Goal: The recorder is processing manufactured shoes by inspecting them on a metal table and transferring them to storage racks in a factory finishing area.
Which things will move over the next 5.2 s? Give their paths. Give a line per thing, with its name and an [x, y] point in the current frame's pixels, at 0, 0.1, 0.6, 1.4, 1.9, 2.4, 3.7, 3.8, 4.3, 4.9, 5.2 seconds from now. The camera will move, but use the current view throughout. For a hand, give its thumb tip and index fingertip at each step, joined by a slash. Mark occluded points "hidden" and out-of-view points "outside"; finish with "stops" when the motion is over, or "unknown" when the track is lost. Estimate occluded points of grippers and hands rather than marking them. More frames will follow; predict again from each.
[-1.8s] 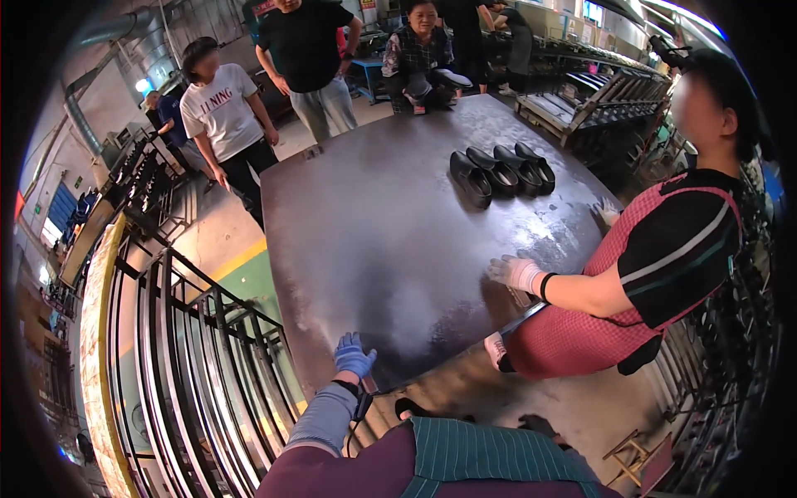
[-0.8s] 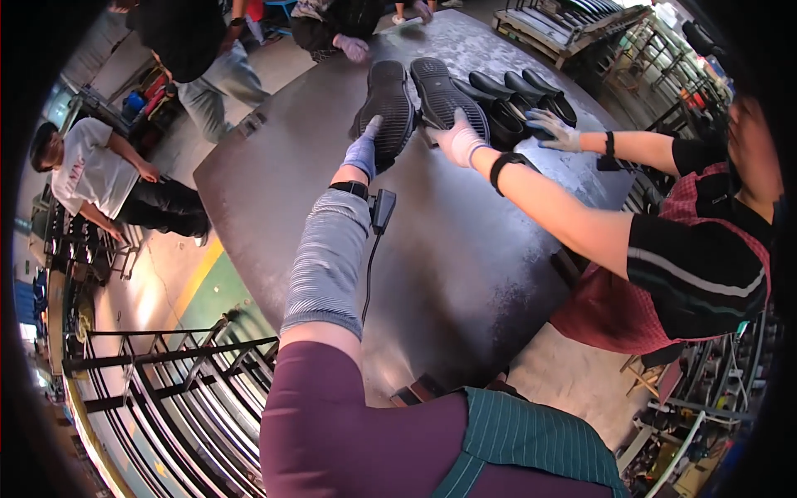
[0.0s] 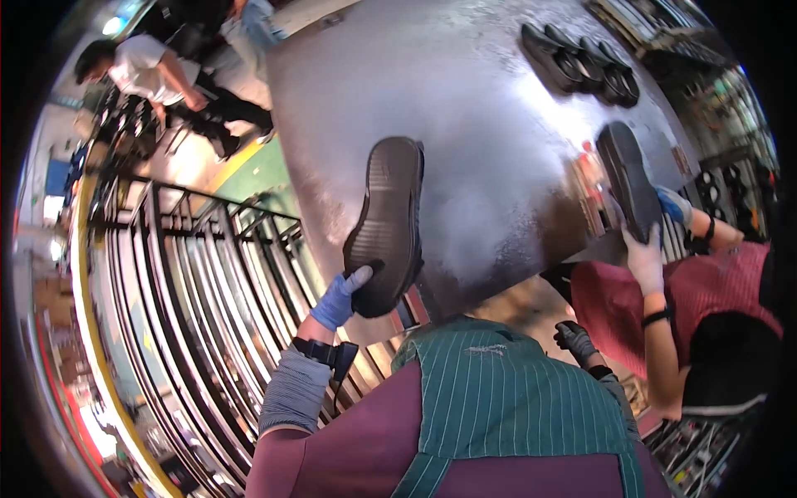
black leather loafer: [386, 224] [390, 260] [387, 272] [388, 320] [402, 406] [507, 419] [505, 201] [510, 210] [520, 204] [355, 364] outside
black leather loafer: [629, 181] [629, 181] [629, 181] [629, 181] [629, 181] [629, 181] [553, 220] [557, 228] [551, 233] [442, 330] outside
silver metal shoe last: hidden hidden hidden hidden [383, 286] [383, 286] [486, 98] [499, 97] [554, 69] stops
left hand: [366, 270]/[380, 263] [375, 300]/[389, 290] [409, 306]/[413, 297] [381, 242]/[381, 222] [428, 319]/[424, 291] [433, 387]/[388, 375] [468, 118]/[464, 119] [480, 113]/[473, 114] [511, 272]/[502, 243] [413, 386]/[398, 371] outside
right hand: [559, 326]/[556, 327] [552, 314]/[550, 314] [495, 289]/[492, 286] [383, 254]/[375, 242] [411, 325]/[405, 306] [505, 393]/[511, 383] [508, 286]/[518, 266] [505, 296]/[515, 275] [527, 288]/[553, 270] [557, 270]/[556, 250] [493, 249]/[480, 227]

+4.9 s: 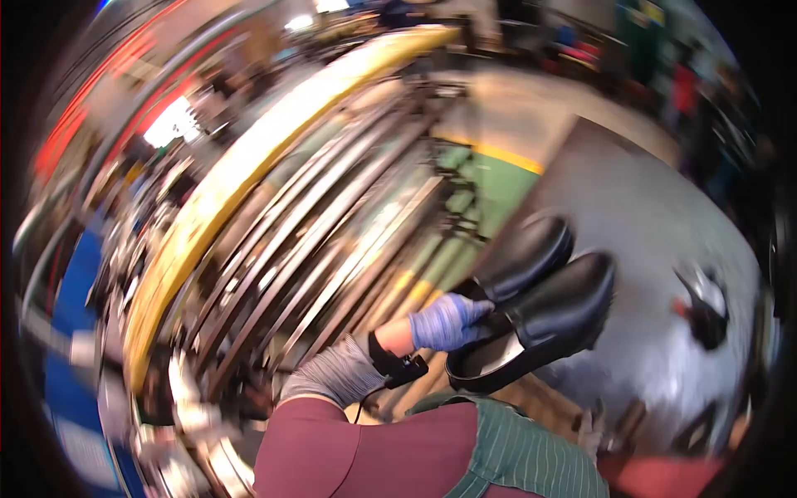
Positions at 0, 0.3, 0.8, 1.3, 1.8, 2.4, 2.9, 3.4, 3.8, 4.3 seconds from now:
black leather loafer: [521, 259] [222, 265] [186, 314] hidden hidden hidden hidden hidden hidden hidden
black leather loafer: [542, 321] [317, 303] [222, 308] stops
black leather loafer: hidden hidden hidden [726, 210] [726, 210] [648, 167] [632, 185] [573, 255] [528, 300] [504, 321]
black leather loafer: hidden hidden hidden [734, 227] [734, 227] [734, 227] [668, 186] [627, 277] [613, 293] [613, 293]
left hand: [487, 333]/[486, 318] [274, 375]/[277, 359] [216, 322]/[209, 319] [416, 328]/[416, 319] [499, 328]/[498, 326] [634, 191]/[628, 204] [593, 222]/[594, 231] [497, 294]/[499, 299] [480, 300]/[485, 300] [536, 261]/[545, 265]
right hand: [586, 408]/[596, 400] [572, 350]/[580, 331] [573, 359]/[578, 340] [565, 413]/[577, 400] [560, 427]/[565, 426] [677, 261]/[674, 282] [654, 255]/[644, 258] [608, 321]/[599, 322] [531, 325]/[547, 314] [520, 267]/[526, 259]

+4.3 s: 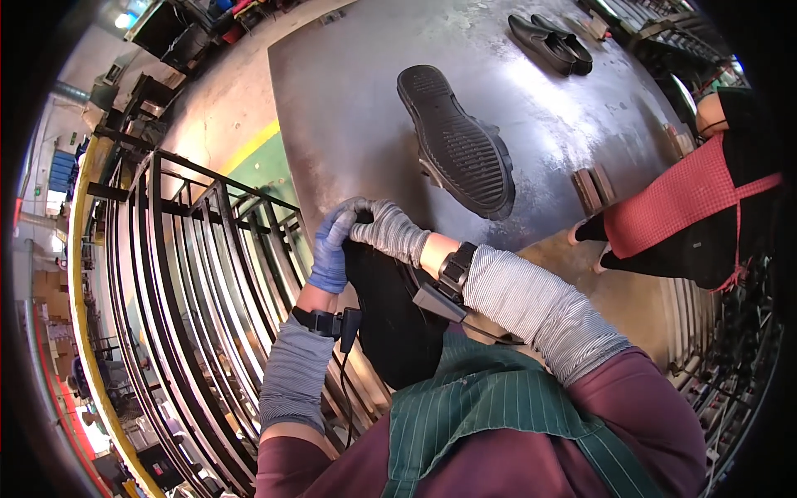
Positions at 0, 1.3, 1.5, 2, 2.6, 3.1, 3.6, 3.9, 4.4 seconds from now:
black leather loafer: [392, 305] [531, 159] stops
black leather loafer: [456, 142] [452, 142] [463, 169] [477, 216] [379, 231] [384, 279] [380, 283] [387, 288] [376, 288]
silver metal shoe last: hidden [360, 224] [373, 136] [472, 36] hidden hidden hidden hidden hidden
left hand: [349, 216]/[363, 204] [364, 269]/[343, 250] [354, 176]/[343, 158] [443, 122]/[456, 130] [345, 140]/[349, 148] [380, 187]/[381, 184] [390, 310]/[384, 297] [388, 306]/[385, 295] [350, 228]/[333, 207]
right hand: [347, 235]/[343, 219] [476, 166]/[485, 147] [494, 211]/[492, 191] [533, 240]/[531, 245] [411, 263]/[404, 262] [418, 262]/[416, 257] [346, 208]/[338, 207] [347, 197]/[344, 198] [349, 213]/[346, 199]

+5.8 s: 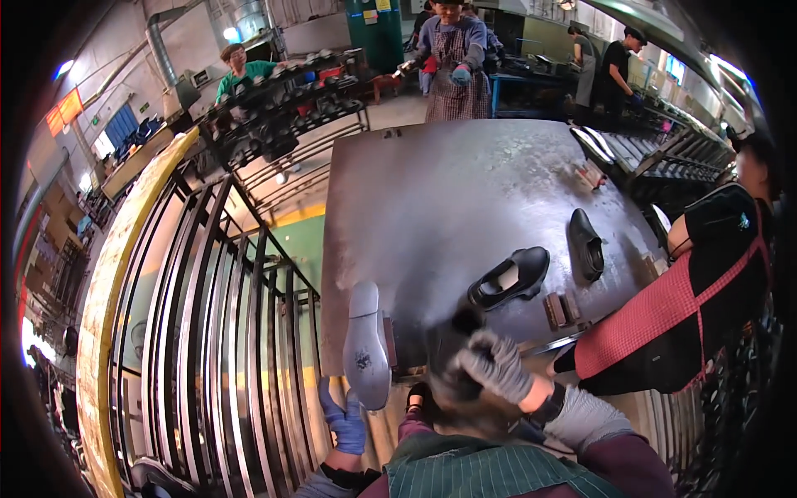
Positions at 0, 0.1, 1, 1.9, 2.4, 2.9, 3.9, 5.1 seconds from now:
black leather loafer: [509, 279] [509, 279] [520, 291] [418, 290] [131, 414] hidden hidden hidden
black leather loafer: [456, 355] [461, 283] [480, 292] [462, 302] [160, 398] hidden hidden [152, 400]
silver metal shoe last: [366, 345] [369, 345] [462, 236] hidden hidden hidden hidden hidden
black leather loafer: hidden hidden hidden [425, 158] [425, 158] [425, 158] [388, 240] [373, 349]
black leather loafer: hidden hidden hidden [458, 150] [458, 150] [458, 150] [455, 211] [440, 234]
left hand: [357, 394]/[330, 381] [364, 393]/[346, 380] [438, 242]/[440, 241] [438, 329]/[433, 320] [162, 419]/[156, 420] [370, 223]/[361, 216] [365, 267]/[373, 272] [376, 281]/[384, 277]
right hand: [459, 361]/[462, 353] [455, 322]/[462, 306] [459, 349]/[472, 348] [517, 343]/[517, 322] [462, 309]/[449, 289] [481, 272]/[489, 262] [462, 246]/[459, 255] [370, 291]/[371, 282]

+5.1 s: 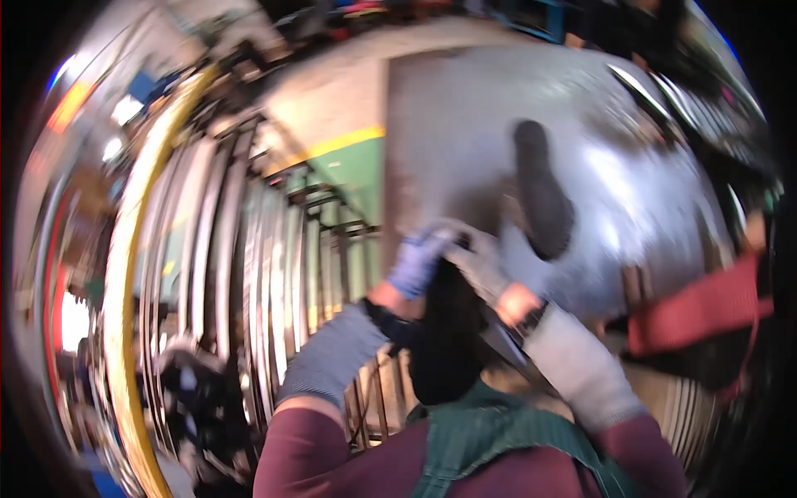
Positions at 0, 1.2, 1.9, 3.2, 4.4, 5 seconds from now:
black leather loafer: [448, 324] [617, 238] [617, 238] [617, 238] [617, 238] [615, 258]
black leather loafer: [542, 189] [548, 179] [546, 247] [460, 276] [602, 228] [579, 236]
silver metal shoe last: hidden [457, 226] [609, 122] [609, 122] hidden hidden
silver metal shoe last: hidden hidden hidden hidden [454, 304] [542, 165]
left hand: [459, 241]/[468, 234] [446, 284]/[435, 257] [545, 149]/[559, 169] [427, 231]/[436, 227] [446, 345]/[440, 334] [517, 180]/[515, 183]
right hand: [450, 252]/[450, 239] [554, 212]/[548, 204] [574, 302]/[580, 301] [434, 227]/[430, 222] [577, 265]/[588, 255] [554, 305]/[566, 304]

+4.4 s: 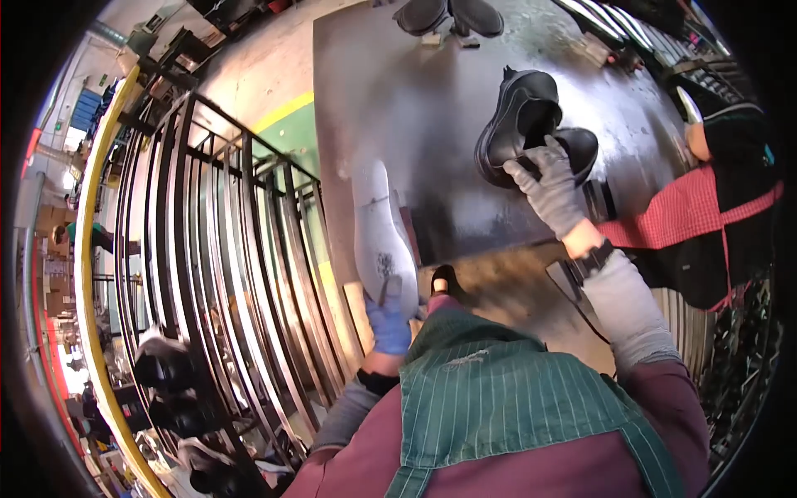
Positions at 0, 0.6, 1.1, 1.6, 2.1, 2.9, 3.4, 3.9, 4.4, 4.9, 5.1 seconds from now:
black leather loafer: [573, 154] [560, 173] [556, 173] [404, 247] [303, 440] [246, 423] hidden hidden hidden hidden hidden
black leather loafer: [517, 124] [514, 163] [510, 155] [349, 268] [296, 472] [259, 475] hidden hidden hidden hidden hidden
silver metal shoe last: [382, 237] [461, 91] [560, 49] stops
black leather loafer: [423, 15] [423, 15] [423, 15] [423, 15] [423, 15] [423, 15] [423, 15] [421, 19] [430, 42] [373, 159] [374, 192]
black leather loafer: [477, 15] [477, 15] [477, 15] [477, 15] [477, 15] [477, 15] [477, 15] [477, 15] [471, 26] [462, 103] [464, 107]
left hand: [389, 283]/[385, 275] [437, 110]/[438, 115] [535, 198]/[515, 207] [403, 288]/[392, 278] [313, 449]/[303, 445] [271, 99]/[273, 94] [385, 264]/[398, 252] [417, 32]/[407, 35] [422, 62]/[431, 69] [354, 194]/[366, 195] [364, 232]/[374, 231]
right hand: [508, 175]/[520, 165] [502, 228]/[515, 225] [536, 223]/[549, 210] [537, 215]/[533, 198] [477, 203]/[465, 188] [381, 177]/[338, 131] [481, 206]/[480, 209] [505, 70]/[525, 71] [486, 52]/[481, 61] [480, 134]/[476, 145] [483, 138]/[480, 146]

